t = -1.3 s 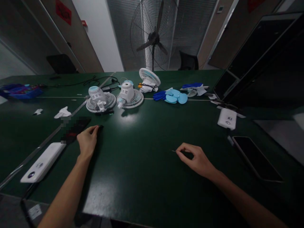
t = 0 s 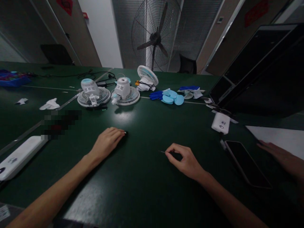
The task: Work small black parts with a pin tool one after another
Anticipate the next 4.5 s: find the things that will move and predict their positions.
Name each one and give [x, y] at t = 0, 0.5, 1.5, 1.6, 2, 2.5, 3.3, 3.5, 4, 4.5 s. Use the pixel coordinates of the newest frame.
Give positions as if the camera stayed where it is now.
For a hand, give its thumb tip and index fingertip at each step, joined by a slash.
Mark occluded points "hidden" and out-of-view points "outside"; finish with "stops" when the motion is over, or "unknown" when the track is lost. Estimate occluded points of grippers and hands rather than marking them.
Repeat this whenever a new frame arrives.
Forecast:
thin pin tool with dark handle: [171, 153] [170, 156] [165, 159] [161, 161] [168, 159] [170, 154] stops
small black plastic part: [125, 133] [150, 153] [150, 155] [150, 154] [150, 155] [153, 157] [102, 120] stops
left hand: [123, 137]/[125, 136] [153, 158]/[158, 151] [156, 160]/[156, 157] [155, 160]/[156, 157] [156, 160]/[157, 156] [154, 162]/[159, 159] [103, 126]/[101, 118] [100, 124]/[98, 122] [96, 122]/[94, 120] [104, 119]/[100, 118]
right hand: [168, 154]/[167, 156] [167, 157]/[166, 159] [161, 160]/[160, 160] [158, 163]/[156, 163] [166, 159]/[165, 160] [168, 154]/[166, 156] stops

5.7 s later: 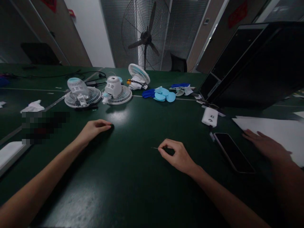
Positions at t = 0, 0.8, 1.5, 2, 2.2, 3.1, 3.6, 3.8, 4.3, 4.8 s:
small black plastic part: [111, 126] [147, 149] [145, 149] [140, 150] [110, 128] [90, 120] stops
left hand: [113, 127]/[111, 125] [151, 154]/[154, 148] [151, 154]/[152, 151] [136, 149]/[144, 150] [109, 129]/[113, 126] [87, 124]/[84, 123] [84, 120]/[83, 115] [85, 119]/[83, 116] [87, 119]/[84, 115] [87, 119]/[86, 116]
right hand: [161, 149]/[160, 151] [162, 152]/[161, 153] [155, 152]/[154, 154] [163, 148]/[162, 149] [163, 149]/[162, 151] [162, 150]/[161, 152] stops

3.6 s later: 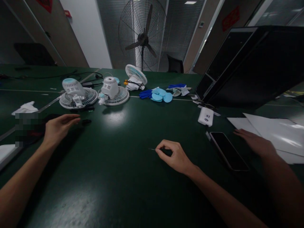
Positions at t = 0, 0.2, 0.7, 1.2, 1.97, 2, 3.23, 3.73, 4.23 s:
small black plastic part: [86, 122] [86, 122] [86, 122] [86, 122] [87, 121] [87, 121] [141, 151] [142, 150] [132, 149]
left hand: [80, 121]/[79, 117] [81, 121]/[78, 117] [83, 120]/[80, 117] [83, 120]/[82, 117] [86, 121]/[84, 120] [86, 121]/[83, 120] [146, 156]/[148, 150] [147, 156]/[147, 152] [130, 151]/[136, 148]
right hand: [158, 151]/[157, 153] [158, 151]/[157, 153] [158, 151]/[157, 153] [157, 152]/[157, 154] [158, 152]/[157, 153] [158, 152]/[157, 153] [158, 153]/[158, 154] [152, 150]/[150, 152] [159, 148]/[159, 150]

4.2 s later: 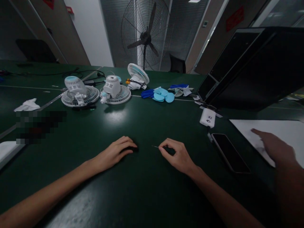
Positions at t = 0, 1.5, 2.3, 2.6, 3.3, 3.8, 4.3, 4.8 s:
small black plastic part: [134, 149] [92, 120] stops
left hand: [132, 151]/[138, 148] [70, 131]/[70, 126] [78, 123]/[80, 120] [79, 126]/[81, 122] [75, 123]/[75, 123] [77, 127]/[79, 126] [84, 124]/[81, 121] [90, 120]/[89, 116]

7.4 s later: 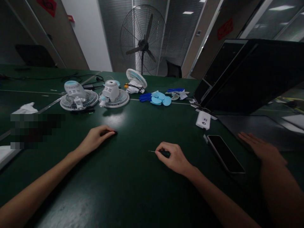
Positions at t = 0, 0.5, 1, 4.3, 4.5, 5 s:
small black plastic part: [114, 132] [140, 152] [140, 152] [86, 118] stops
left hand: [115, 134]/[115, 133] [145, 157]/[150, 151] [146, 157]/[148, 154] [83, 119]/[82, 116] stops
right hand: [157, 153]/[157, 154] [158, 155]/[157, 155] [158, 155]/[156, 156] [136, 198]/[116, 188] [136, 197]/[117, 185] [136, 197]/[119, 184]

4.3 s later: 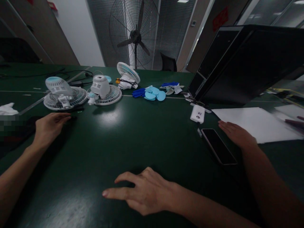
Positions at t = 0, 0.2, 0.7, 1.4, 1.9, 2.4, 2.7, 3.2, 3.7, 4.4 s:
thin pin tool with dark handle: hidden hidden hidden [126, 186] [150, 155] [154, 153] [154, 153] [152, 153] [152, 152] [154, 150]
small black plastic part: [73, 118] [73, 118] [73, 118] [73, 118] [72, 118] [132, 152] [133, 152] [133, 152] [134, 152] [103, 130]
left hand: [70, 119]/[69, 115] [73, 118]/[70, 115] [72, 118]/[69, 115] [71, 121]/[69, 116] [72, 119]/[68, 116] [138, 154]/[140, 152] [137, 155]/[140, 152] [138, 156]/[141, 153] [138, 157]/[141, 154] [101, 133]/[105, 129]
right hand: [128, 199]/[104, 192] [128, 198]/[105, 189] [127, 199]/[107, 188] [130, 190]/[117, 182] [149, 159]/[142, 153] [151, 155]/[150, 155] [152, 155]/[150, 156] [150, 155]/[148, 156] [148, 154]/[146, 155] [151, 151]/[150, 153]

